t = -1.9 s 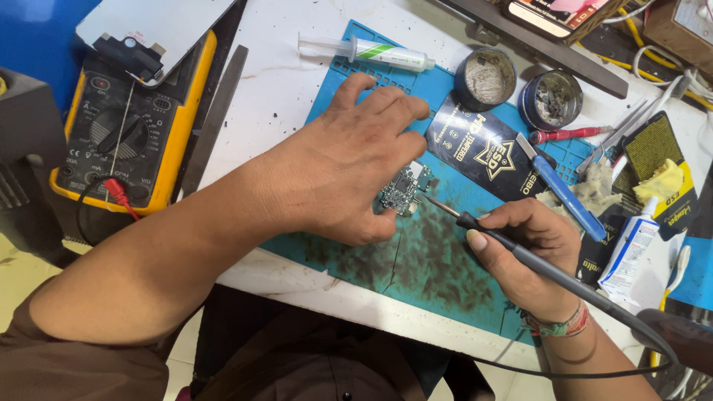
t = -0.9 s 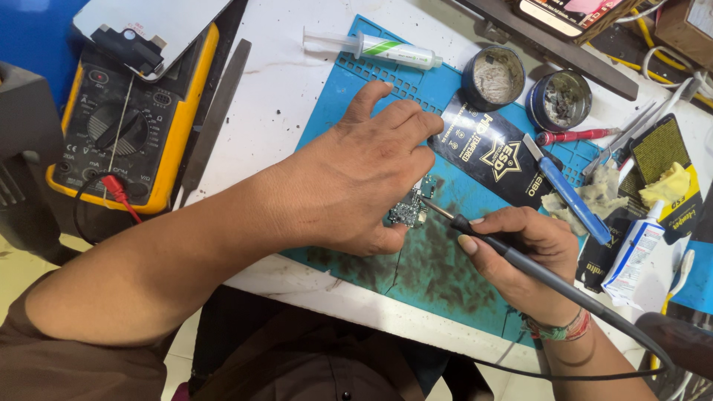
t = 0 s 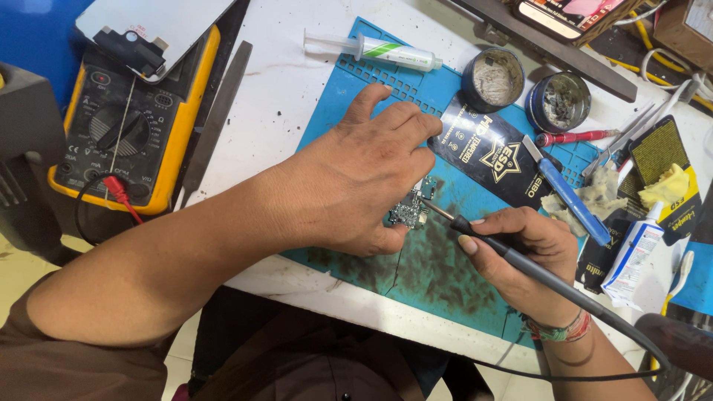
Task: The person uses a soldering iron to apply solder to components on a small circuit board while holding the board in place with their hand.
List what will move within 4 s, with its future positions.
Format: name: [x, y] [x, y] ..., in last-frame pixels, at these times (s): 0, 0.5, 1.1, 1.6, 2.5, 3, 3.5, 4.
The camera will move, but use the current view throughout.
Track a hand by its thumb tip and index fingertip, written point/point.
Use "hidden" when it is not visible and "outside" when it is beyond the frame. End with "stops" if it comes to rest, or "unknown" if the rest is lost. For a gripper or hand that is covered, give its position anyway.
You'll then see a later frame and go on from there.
black corded soldering iron: [519, 261] [532, 256] [534, 253] [527, 258] [517, 261] stops
left hand: [394, 230]/[397, 168] [407, 232]/[399, 160] [387, 231]/[381, 171] [390, 235]/[398, 169] [381, 225]/[395, 170] [382, 225]/[399, 172] stops
right hand: [468, 240]/[478, 229] [487, 234]/[497, 223] [490, 232]/[500, 222] [479, 243]/[489, 233] [465, 242]/[475, 231] stops

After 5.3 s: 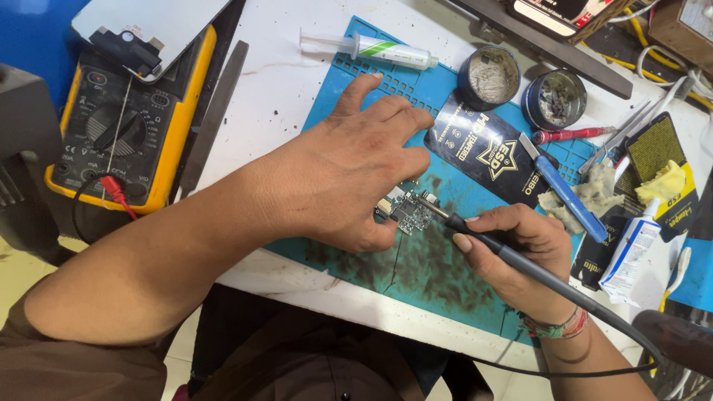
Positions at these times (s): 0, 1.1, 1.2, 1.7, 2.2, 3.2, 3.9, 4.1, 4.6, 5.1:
black corded soldering iron: [514, 258] [531, 251] stops
right hand: [463, 240]/[473, 228] [481, 234]/[489, 223] [481, 236]/[491, 225] [477, 237]/[486, 226] [478, 236]/[486, 226] stops

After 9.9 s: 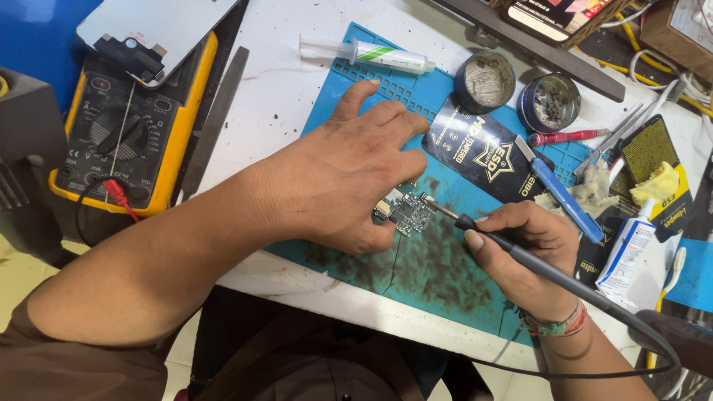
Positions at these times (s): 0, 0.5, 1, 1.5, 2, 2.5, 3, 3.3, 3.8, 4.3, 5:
right hand: [476, 236]/[485, 226] [477, 236]/[486, 227] [476, 237]/[484, 228] [478, 229]/[489, 221] [469, 243]/[479, 232] [462, 241]/[473, 231] stops

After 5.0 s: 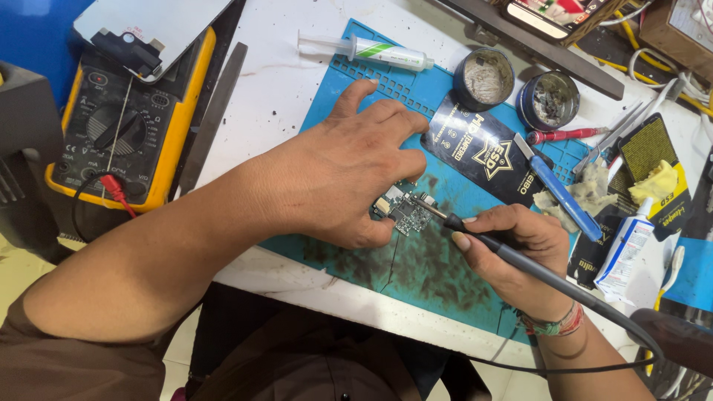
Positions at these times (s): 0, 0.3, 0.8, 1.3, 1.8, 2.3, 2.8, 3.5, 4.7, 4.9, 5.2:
small green circuit board: [403, 209] [403, 209] [404, 209] [405, 209] [406, 209] [405, 209] [405, 209] [406, 208] [402, 190] stops
black corded soldering iron: [513, 257] [512, 257] [513, 258] [516, 259] [524, 257] [523, 257] [525, 252] [534, 245] [520, 258] stops
left hand: [377, 222]/[398, 175] [376, 222]/[398, 174] [377, 223]/[399, 175] [379, 222]/[400, 175] [378, 223]/[402, 174] [378, 224]/[401, 175] [376, 223]/[400, 175] [395, 237]/[388, 164] [375, 216]/[404, 160] stops
right hand: [460, 238]/[471, 228] [461, 237]/[471, 228] [461, 238]/[472, 229] [467, 240]/[476, 229] [476, 237]/[485, 227] [475, 238]/[484, 228] [479, 229]/[488, 222] [491, 216]/[502, 211] [470, 247]/[478, 236] [466, 244]/[475, 234] [466, 242]/[474, 233]

